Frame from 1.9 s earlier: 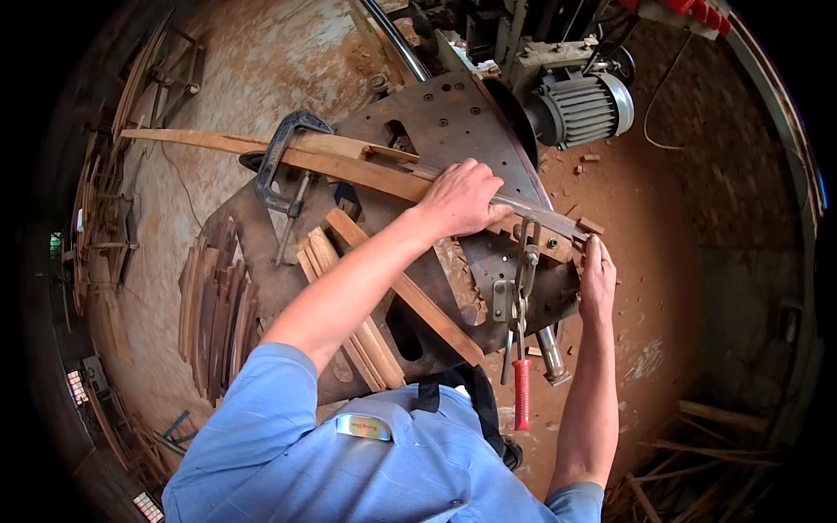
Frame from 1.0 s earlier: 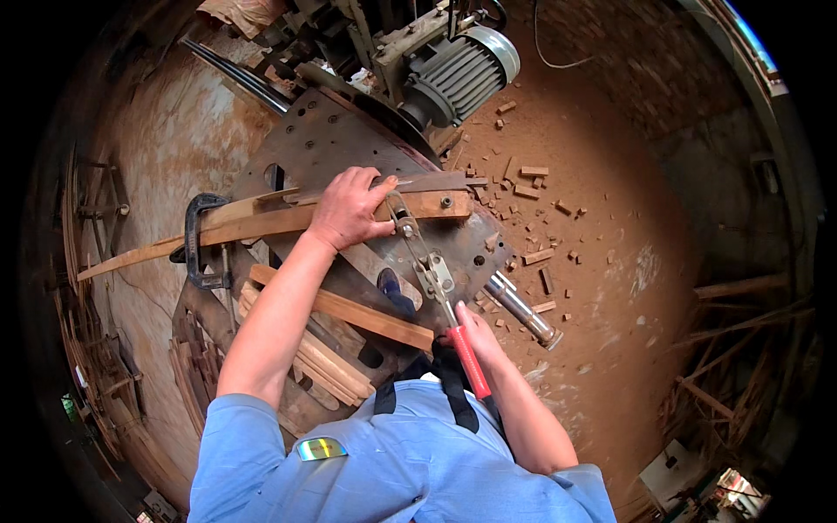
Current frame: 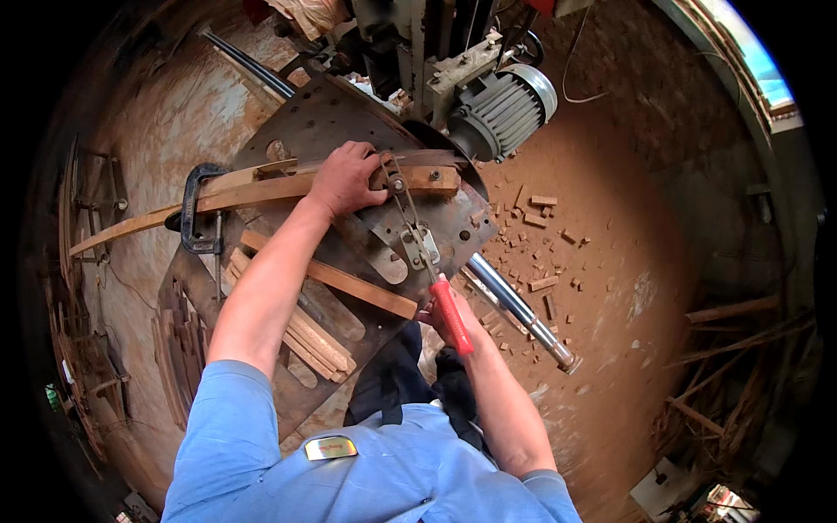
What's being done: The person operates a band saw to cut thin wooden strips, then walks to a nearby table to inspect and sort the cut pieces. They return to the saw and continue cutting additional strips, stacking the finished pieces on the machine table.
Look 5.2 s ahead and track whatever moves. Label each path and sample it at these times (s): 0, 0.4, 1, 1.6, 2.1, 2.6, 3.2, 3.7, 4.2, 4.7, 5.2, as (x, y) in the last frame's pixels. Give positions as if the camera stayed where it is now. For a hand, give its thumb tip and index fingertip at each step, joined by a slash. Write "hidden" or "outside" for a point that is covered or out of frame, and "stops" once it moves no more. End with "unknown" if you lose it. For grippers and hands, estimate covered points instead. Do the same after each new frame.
dark brown wooden strip: (379, 160) (379, 166) (382, 166) (190, 310) (216, 401) (216, 401) (216, 401) (216, 401) hidden hidden hidden
sliding metal saw table with jig: (327, 242) (341, 253) (334, 266) (308, 289) (308, 289) (308, 289) (308, 289) (308, 289) (308, 289) hidden hidden
left hand: (381, 189)/(385, 157) (390, 197)/(391, 152) (405, 157)/(384, 154) (191, 349)/(175, 336) (263, 405)/(235, 394) (266, 408)/(228, 399) (385, 519)/(384, 520) outside outside outside outside
right hand: (442, 274)/(424, 287) (456, 289)/(438, 303) (459, 296)/(445, 316) (455, 278)/(445, 294) (496, 291)/(485, 316) (378, 417)/(382, 413) (285, 477)/(305, 474) (306, 517)/(312, 508) (287, 509)/(294, 503) (219, 499)/(227, 494) (170, 497)/(175, 491)

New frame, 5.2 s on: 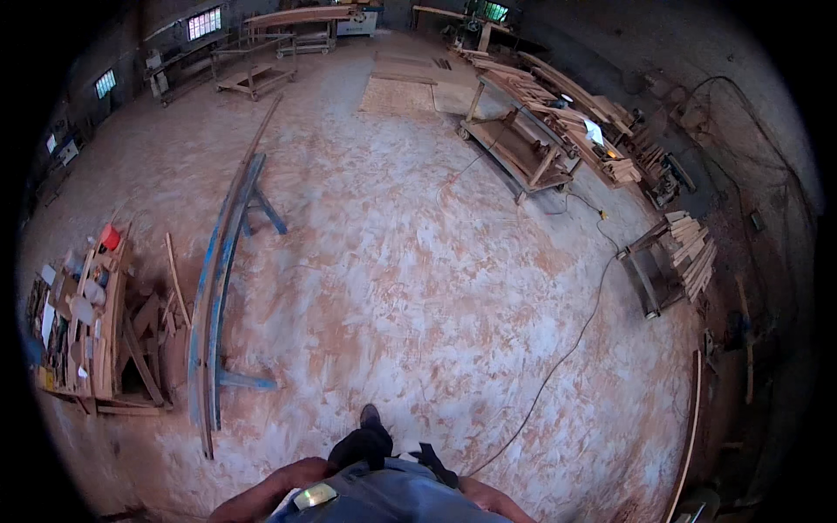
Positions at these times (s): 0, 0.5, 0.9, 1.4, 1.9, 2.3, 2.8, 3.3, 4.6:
left hand: (340, 486)/(341, 476) (337, 318)/(342, 321) (329, 230)/(333, 237) (334, 159)/(339, 164) (350, 114)/(354, 120) (369, 91)/(372, 98) (409, 68)/(409, 71) (439, 57)/(440, 59) (457, 58)/(458, 61)
right hand: (445, 499)/(443, 490) (451, 338)/(444, 334) (444, 218)/(437, 222) (421, 151)/(420, 159) (423, 111)/(419, 115) (429, 92)/(427, 97) (435, 76)/(434, 80) (446, 60)/(447, 63) (461, 57)/(458, 58)

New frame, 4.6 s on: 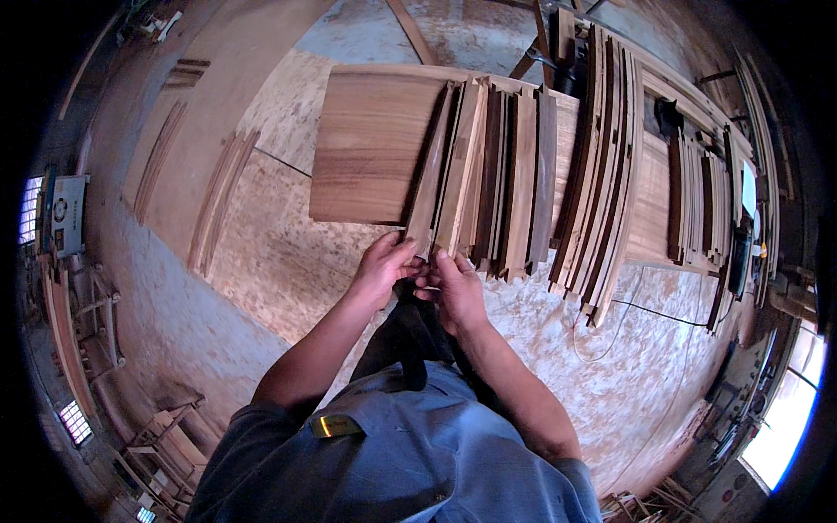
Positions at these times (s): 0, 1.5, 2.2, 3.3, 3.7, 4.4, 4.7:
pale grooved wooden rail: (460, 170) (402, 188) (414, 193) (416, 206) (419, 226) (454, 237) (463, 243)
brown grooved wooden rail: (432, 167) (393, 167) stops
left hand: (410, 242)/(419, 237) (426, 232)/(422, 206) (421, 249)/(426, 222) (425, 270)/(425, 244) (415, 264)/(423, 241) (386, 239)/(373, 213) (387, 241)/(366, 215)
right hand: (441, 250)/(432, 257) (424, 293)/(446, 258) (421, 295)/(423, 273) (420, 304)/(424, 278) (425, 304)/(430, 284) (451, 299)/(446, 302) (458, 299)/(451, 306)

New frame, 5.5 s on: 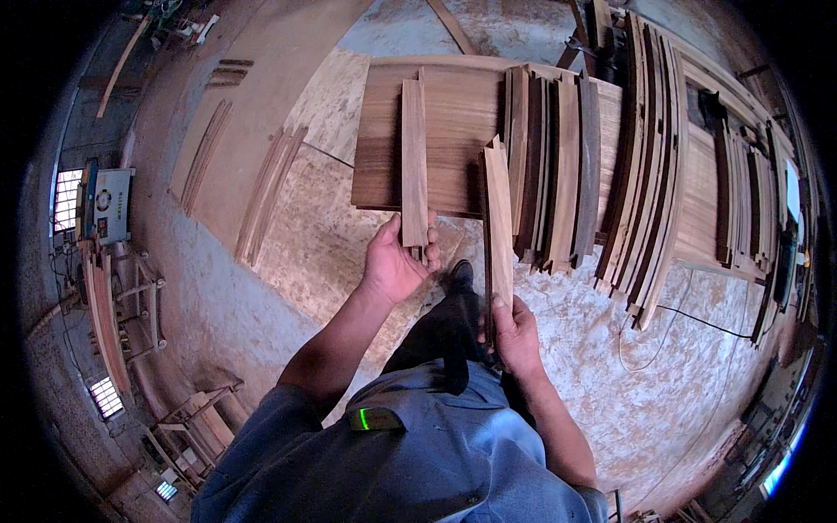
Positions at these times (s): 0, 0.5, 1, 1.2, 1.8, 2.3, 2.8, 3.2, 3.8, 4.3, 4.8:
pale grooved wooden rail: (497, 235) (494, 234) (494, 231) (495, 232) (500, 236) (504, 240) (507, 242) (520, 239) (519, 240) stops
brown grooved wooden rail: (413, 163) (422, 165) (428, 169) (418, 171) (431, 174) (443, 171) (456, 171) (449, 163) (427, 171) (446, 179) (448, 192)
left hand: (397, 215)/(433, 212) (403, 221)/(432, 221) (402, 219)/(441, 211) (388, 214)/(437, 215) (419, 219)/(432, 228) (437, 239)/(427, 222) (452, 242)/(439, 236) (437, 242)/(417, 224) (439, 247)/(436, 222) (443, 257)/(447, 229) (432, 257)/(449, 231)

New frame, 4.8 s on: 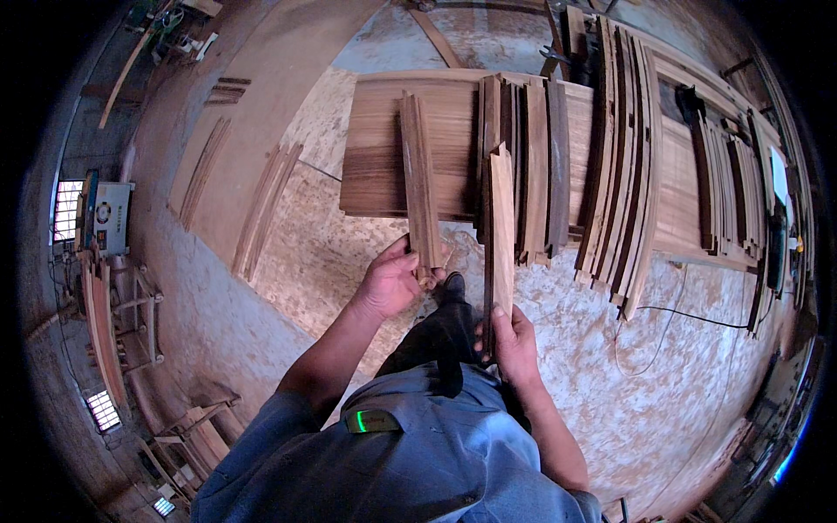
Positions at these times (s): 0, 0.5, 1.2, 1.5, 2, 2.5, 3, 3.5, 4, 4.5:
pale grooved wooden rail: (500, 242) (501, 241) (488, 241) (475, 211) (451, 193) (425, 187) (417, 182) (420, 176) (413, 169) (412, 167)
brown grooved wooden rail: (418, 183) (426, 184) (428, 183) (428, 188) (419, 197) (402, 195) (396, 183) (398, 179) (391, 168) (390, 169)
left hand: (414, 254)/(430, 232) (420, 252)/(433, 231) (417, 258)/(433, 237) (416, 264)/(432, 240) (409, 271)/(426, 248) (403, 271)/(415, 246) (404, 259)/(404, 243) (406, 258)/(404, 239) (404, 236)/(403, 222) (399, 226)/(401, 216)
right hand: (496, 304)/(486, 313) (500, 305)/(487, 314) (504, 300)/(478, 313) (478, 286)/(485, 280) (454, 251)/(452, 243) (429, 241)/(420, 237) (416, 238)/(413, 234) (413, 246)/(422, 231) (434, 268)/(445, 247) (503, 330)/(495, 322)

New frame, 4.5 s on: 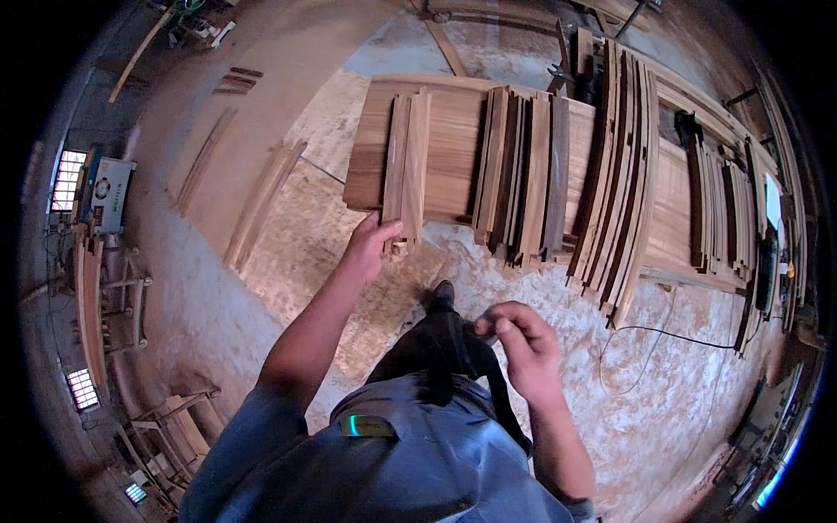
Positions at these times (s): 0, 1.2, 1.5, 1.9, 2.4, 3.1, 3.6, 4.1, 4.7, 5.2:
pale grooved wooden rail: (416, 166) (421, 162) (412, 161) (398, 149) stops
brown grooved wooden rail: (395, 165) (403, 159) (394, 159) (381, 149) stops
light tan wooden rail: (492, 163) (492, 163) (492, 163) (492, 163) (471, 162) (459, 145) (458, 154) (474, 159) stops
tan wooden rail with dark groove: (535, 177) (535, 177) (535, 177) (535, 177) (535, 177) (535, 177) (535, 177) (528, 176) (511, 177) (443, 157)
left hand: (397, 223)/(400, 214) (409, 188)/(371, 162) (416, 167)/(386, 140) (452, 166)/(430, 149) (460, 174)/(464, 183) (437, 195)/(430, 180) (451, 167)/(440, 165) (531, 211)/(499, 181) (494, 198)/(496, 202) (419, 180)/(433, 173)
right hand: (495, 324)/(488, 317) (539, 393)/(540, 378) (548, 369)/(546, 354) (537, 352)/(536, 341) (525, 353)/(523, 344) (519, 344)/(517, 335) (519, 343)/(518, 334) (522, 350)/(524, 339) (522, 352)/(522, 344) (525, 338)/(524, 329)

